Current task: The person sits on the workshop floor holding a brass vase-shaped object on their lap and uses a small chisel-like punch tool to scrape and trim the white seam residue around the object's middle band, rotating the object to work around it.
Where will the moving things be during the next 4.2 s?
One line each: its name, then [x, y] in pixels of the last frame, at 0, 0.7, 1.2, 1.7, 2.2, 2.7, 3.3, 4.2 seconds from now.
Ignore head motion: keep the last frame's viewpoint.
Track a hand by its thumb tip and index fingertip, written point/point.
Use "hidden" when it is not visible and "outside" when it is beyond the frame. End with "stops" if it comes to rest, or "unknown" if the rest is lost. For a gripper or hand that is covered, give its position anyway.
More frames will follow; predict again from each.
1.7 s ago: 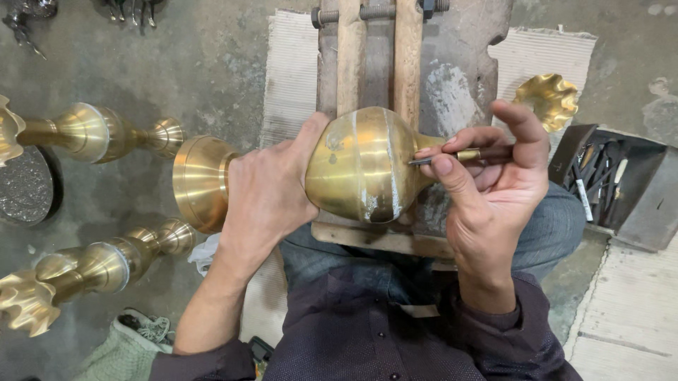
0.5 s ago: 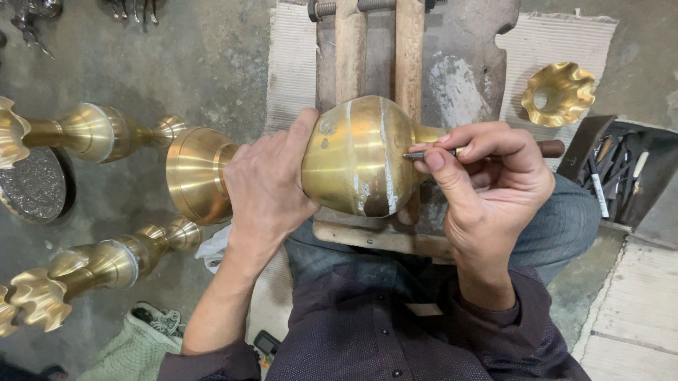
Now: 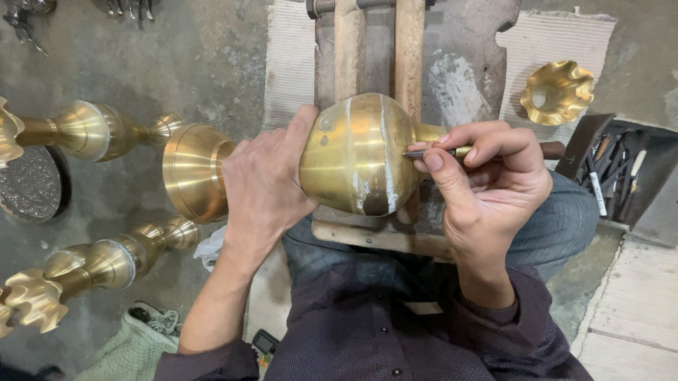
left hand: [319, 167]/[313, 108] [313, 169]/[311, 108] [319, 165]/[312, 103] [323, 163]/[313, 105] [323, 162]/[314, 105] [320, 162]/[318, 112] [321, 144]/[314, 100] [322, 166]/[320, 92]

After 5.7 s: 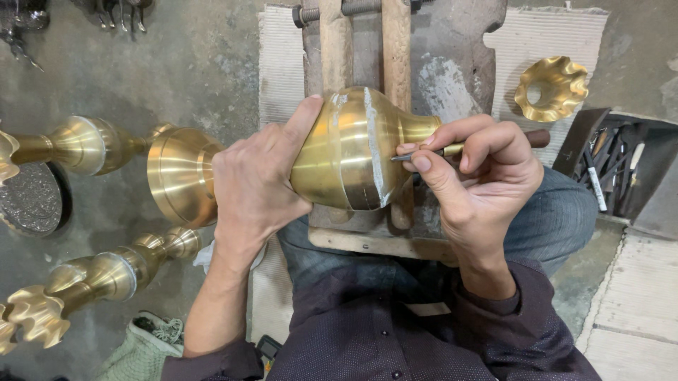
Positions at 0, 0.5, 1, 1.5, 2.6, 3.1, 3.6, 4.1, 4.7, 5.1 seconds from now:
small chisel with wooden handle: [467, 148] [468, 142] [468, 138] [468, 140] [469, 128] [469, 128] [469, 126] [469, 139] [469, 132] [469, 133]
left hand: [309, 169]/[315, 93] [306, 173]/[313, 92] [314, 180]/[320, 113] [313, 173]/[318, 99] [313, 179]/[327, 104] [314, 178]/[325, 90] [311, 175]/[324, 82] [314, 197]/[327, 90] [320, 185]/[342, 115] [321, 183]/[340, 106]
right hand: [421, 150]/[460, 169] [423, 145]/[460, 161] [422, 140]/[459, 156] [421, 141]/[460, 160] [425, 129]/[462, 140] [423, 134]/[458, 148] [425, 134]/[465, 141] [426, 139]/[462, 150] stops

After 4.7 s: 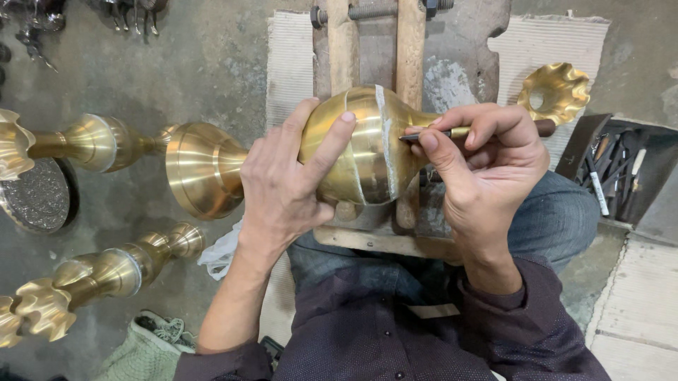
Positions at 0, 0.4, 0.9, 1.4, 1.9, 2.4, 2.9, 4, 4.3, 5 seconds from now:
brass vase with white seam bands: [319, 149] [319, 146] [320, 144] [323, 141] [324, 133] [322, 128] [320, 123] [325, 148] [323, 148] [322, 143]
small chisel with wooden handle: [472, 131] [473, 132] [474, 130] [474, 122] [475, 116] [475, 110] [476, 111] [471, 128] stops
left hand: [325, 183]/[350, 114] [327, 182]/[348, 104] [330, 177]/[346, 95] [329, 177]/[344, 83] [326, 175]/[344, 69] [322, 170]/[342, 59] [321, 167]/[341, 50] [347, 208]/[336, 93] [364, 213]/[340, 93] [365, 215]/[337, 79]
right hand: [429, 133]/[465, 146] [428, 134]/[466, 145] [428, 131]/[471, 143] [429, 125]/[472, 135] [431, 121]/[473, 130] [430, 115]/[474, 126] [431, 116]/[475, 127] [429, 127]/[465, 140] [429, 127]/[464, 147] [430, 127]/[471, 149]

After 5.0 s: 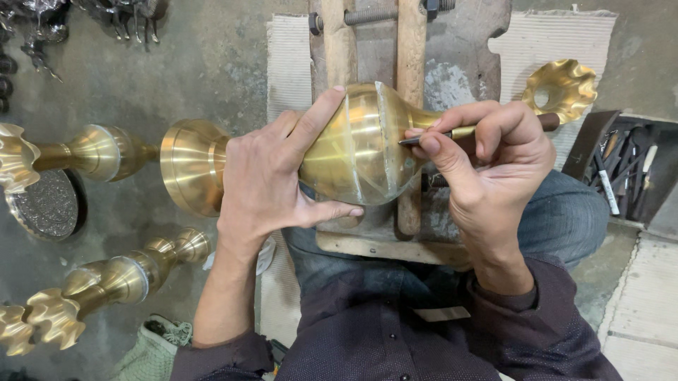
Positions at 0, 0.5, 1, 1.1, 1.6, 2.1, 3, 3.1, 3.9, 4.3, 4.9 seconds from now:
brass vase with white seam bands: [321, 151] [318, 145] [317, 140] [317, 139] [315, 132] [315, 130] [328, 175] [328, 176] [328, 178] [328, 176] [326, 171]
small chisel with wooden handle: [475, 130] [475, 126] [474, 125] [474, 125] [473, 120] [429, 200] [477, 157] [479, 158] [476, 163] stops
left hand: [367, 222]/[335, 87] [367, 218]/[332, 77] [366, 213]/[334, 68] [364, 211]/[333, 68] [362, 204]/[334, 61] [358, 197]/[332, 57] [378, 241]/[331, 117] [377, 247]/[328, 122] [381, 243]/[334, 126] [382, 239]/[333, 123] [380, 227]/[329, 114]
right hand: [431, 133]/[473, 154] [431, 131]/[474, 148] [429, 128]/[471, 149] [429, 127]/[471, 148] [428, 123]/[471, 131] [404, 231]/[404, 156] [430, 158]/[475, 126] [430, 160]/[473, 133] [427, 162]/[468, 161] [428, 163]/[471, 171] [427, 166]/[472, 172]

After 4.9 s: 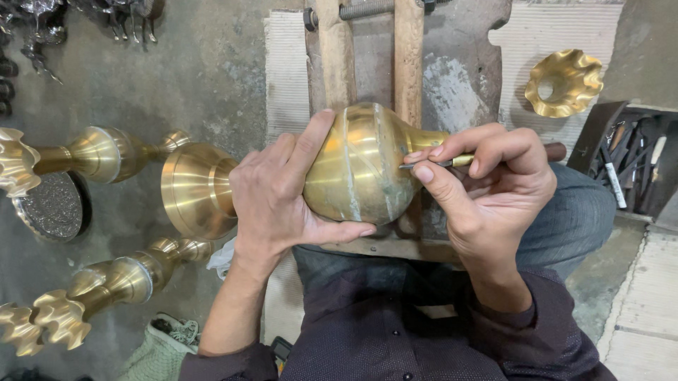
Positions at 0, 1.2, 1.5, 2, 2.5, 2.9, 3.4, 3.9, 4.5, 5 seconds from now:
brass vase with white seam bands: [324, 169] [318, 156] [316, 150] [314, 143] [312, 136] [311, 133] [321, 164] [322, 162] [321, 159] [319, 157]
small chisel with wooden handle: [477, 159] [476, 144] [476, 139] [477, 133] [478, 125] [478, 119] [472, 144] stops
left hand: [380, 225]/[326, 112] [379, 206]/[326, 90] [375, 199]/[326, 87] [370, 187]/[324, 85] [370, 164]/[328, 83] [365, 164]/[307, 71] [381, 219]/[329, 102] [383, 215]/[331, 101] [382, 211]/[329, 98] [381, 206]/[328, 97]
right hand: [427, 163]/[473, 168] [421, 152]/[473, 153] [420, 144]/[473, 144] [419, 139]/[476, 142] [421, 130]/[476, 134] [420, 122]/[478, 118] [420, 144]/[468, 142] [419, 146]/[463, 152] [420, 145]/[467, 149] [420, 147]/[470, 150]

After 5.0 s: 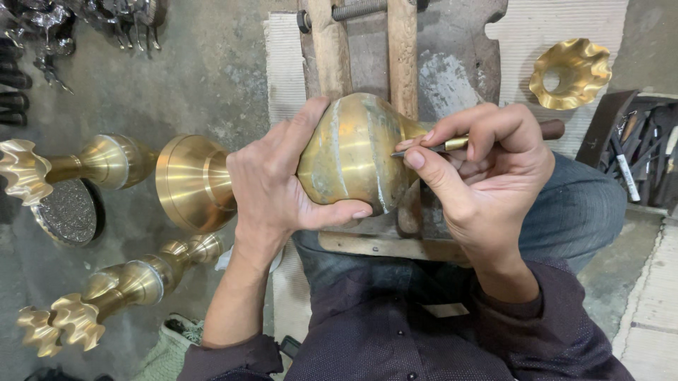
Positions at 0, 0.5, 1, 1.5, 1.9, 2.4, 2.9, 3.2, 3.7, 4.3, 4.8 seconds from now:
brass vase with white seam bands: [317, 160] [312, 154] [312, 150] [310, 148] [310, 145] [307, 140] [305, 136] [302, 130] [301, 124] stops
small chisel with wooden handle: [474, 142] [473, 137] [473, 136] [473, 135] [473, 131] [472, 130] [472, 125] [472, 119] stops
left hand: [380, 207]/[324, 99] [376, 190]/[323, 97] [375, 184]/[323, 90] [373, 184]/[322, 92] [370, 175]/[322, 91] [366, 167]/[322, 81] [362, 154]/[324, 79] [357, 140]/[327, 75] [349, 129]/[324, 71] [345, 121]/[324, 72] [338, 108]/[322, 81]
right hand: [418, 147]/[468, 148] [417, 143]/[468, 143] [416, 144]/[470, 140] [418, 140]/[470, 138] [417, 137]/[470, 135] [416, 136]/[473, 134] [414, 133]/[472, 128] [414, 127]/[471, 120] [407, 122]/[468, 118] [406, 131]/[466, 127] [405, 132]/[466, 129]

